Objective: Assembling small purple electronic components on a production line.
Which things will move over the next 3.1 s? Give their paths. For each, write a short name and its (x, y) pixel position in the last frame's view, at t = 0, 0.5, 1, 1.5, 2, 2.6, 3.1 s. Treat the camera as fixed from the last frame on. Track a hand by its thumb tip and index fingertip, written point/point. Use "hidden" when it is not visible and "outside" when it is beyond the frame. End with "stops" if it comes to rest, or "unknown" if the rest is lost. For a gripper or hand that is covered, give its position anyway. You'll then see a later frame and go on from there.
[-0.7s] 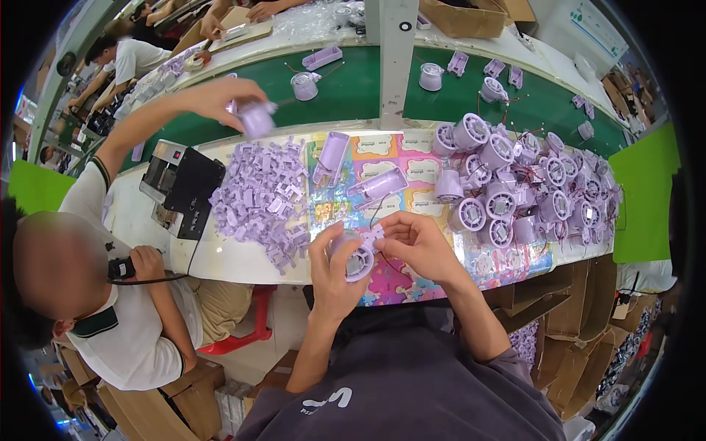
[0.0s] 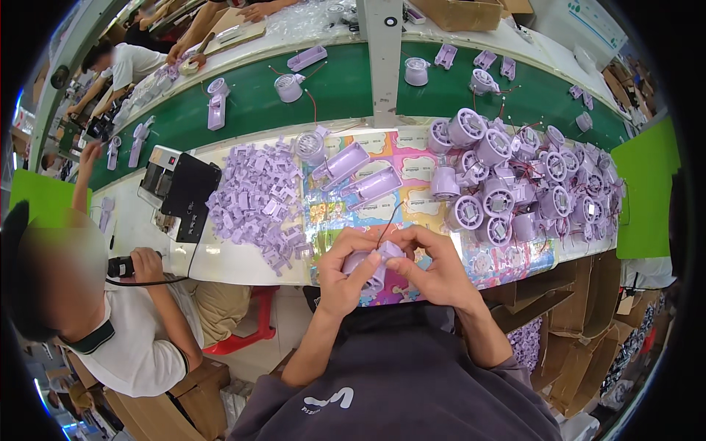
purple round fan housing with wires: (366, 266) (380, 250) (381, 250) (379, 251) (379, 253) (375, 250) (380, 233)
purple round fan housing with wires: (289, 87) (286, 85) (304, 106) (306, 128) stops
long purple handle shell: (307, 58) (307, 58) (307, 58) (307, 58) (307, 58) (286, 46) (328, 215)
left hand: (378, 255)/(376, 246) (288, 96)/(277, 74) (311, 109)/(304, 92) (317, 113)/(312, 114) (298, 77)/(287, 74) (269, 79)/(255, 56) (321, 252)/(298, 219)
right hand: (388, 263)/(388, 241) (401, 226)/(397, 219) (402, 229)/(400, 221) (401, 231)/(398, 223) (402, 234)/(400, 225) (397, 232)/(399, 221) (378, 250)/(391, 217)

